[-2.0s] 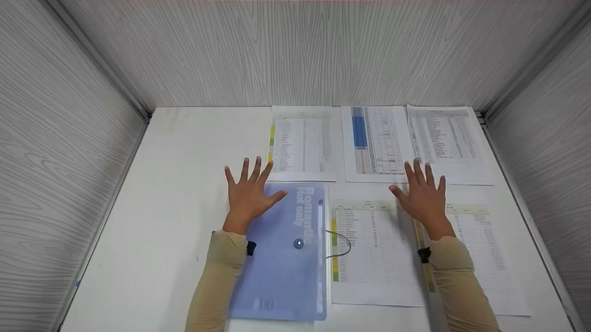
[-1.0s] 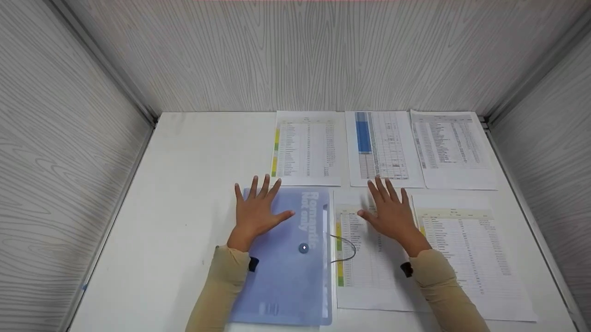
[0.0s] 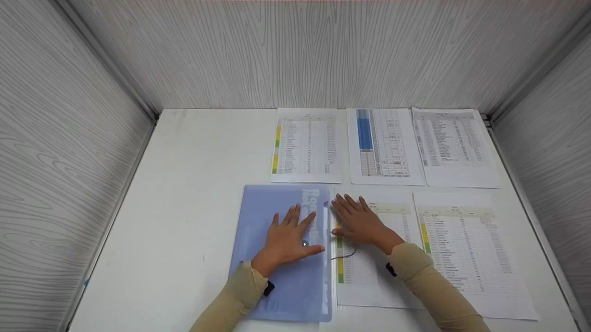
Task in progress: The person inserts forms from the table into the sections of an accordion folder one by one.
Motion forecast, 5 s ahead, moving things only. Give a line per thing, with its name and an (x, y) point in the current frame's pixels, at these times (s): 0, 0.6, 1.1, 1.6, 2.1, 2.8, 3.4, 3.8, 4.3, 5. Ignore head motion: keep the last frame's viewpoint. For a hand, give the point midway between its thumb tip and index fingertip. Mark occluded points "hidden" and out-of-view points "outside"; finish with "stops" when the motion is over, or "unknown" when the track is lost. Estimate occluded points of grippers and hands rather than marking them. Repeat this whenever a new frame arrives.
left hand: (314, 224) (325, 238) (323, 241) (321, 240) (315, 236) (318, 238) (321, 240) (319, 238) (307, 234) (284, 222)

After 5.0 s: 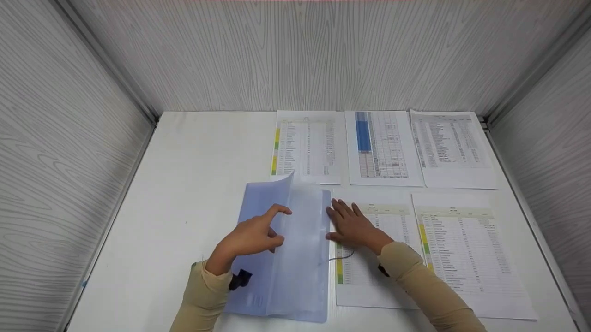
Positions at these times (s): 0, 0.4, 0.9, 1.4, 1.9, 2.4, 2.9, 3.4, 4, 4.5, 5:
left hand: (283, 222) (266, 216) (253, 215) (244, 212) (245, 213) (259, 217) stops
right hand: (323, 216) (322, 216) (322, 216) (322, 216) (322, 217) (326, 216) (364, 208) (391, 203) stops

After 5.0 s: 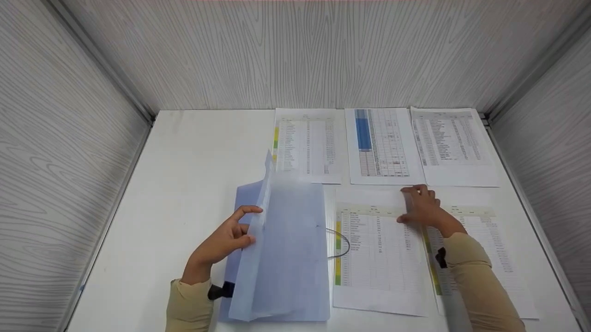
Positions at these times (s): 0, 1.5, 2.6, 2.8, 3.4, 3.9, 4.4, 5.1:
printed form with yellow-green margin: (378, 249) (378, 254) (405, 222) (402, 218) (367, 217) (340, 225) (326, 240) (316, 245)
left hand: (256, 222) (258, 223) (263, 225) (264, 225) stops
right hand: (394, 199) (393, 200) (438, 169) (437, 166) (402, 165) (373, 170) (353, 179) (337, 182)

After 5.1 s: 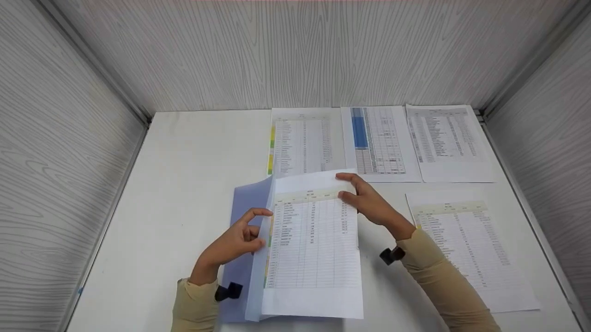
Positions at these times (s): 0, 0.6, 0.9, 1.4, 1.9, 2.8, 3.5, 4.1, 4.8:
printed form with yellow-green margin: (313, 243) (303, 242) (304, 242) (291, 240) (284, 243) (281, 245) stops
right hand: (333, 180) (328, 189) (331, 202) (315, 201) (294, 206) (279, 211) (288, 218) (333, 215) (408, 206)

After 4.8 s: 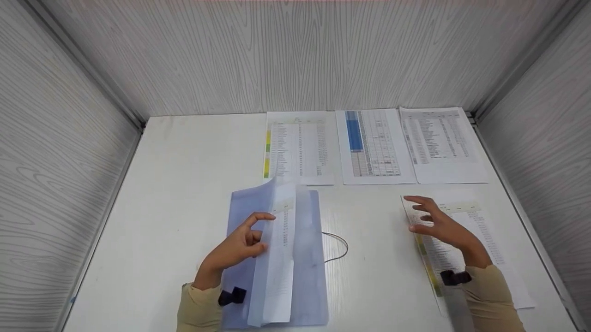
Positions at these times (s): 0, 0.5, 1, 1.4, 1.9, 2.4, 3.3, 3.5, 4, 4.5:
printed form with yellow-green margin: (463, 248) (463, 248) (463, 248) (463, 248) (463, 248) (459, 252) (455, 253) (450, 255) (443, 251) (440, 229)
right hand: (404, 207) (453, 211) (480, 222) (481, 225) (477, 227) (477, 228) (473, 231) (469, 230) (463, 226) (468, 210)

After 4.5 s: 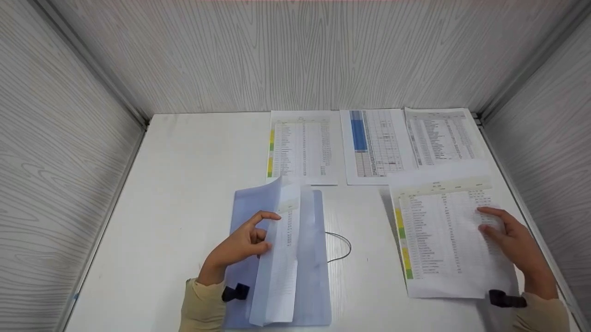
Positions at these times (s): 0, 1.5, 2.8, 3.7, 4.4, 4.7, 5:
printed form with yellow-green margin: (447, 231) (393, 194) (358, 193) (333, 231) (330, 249) (322, 246) (315, 244)
right hand: (473, 212) (424, 180) (384, 176) (363, 204) (356, 219) (347, 216) (334, 215)

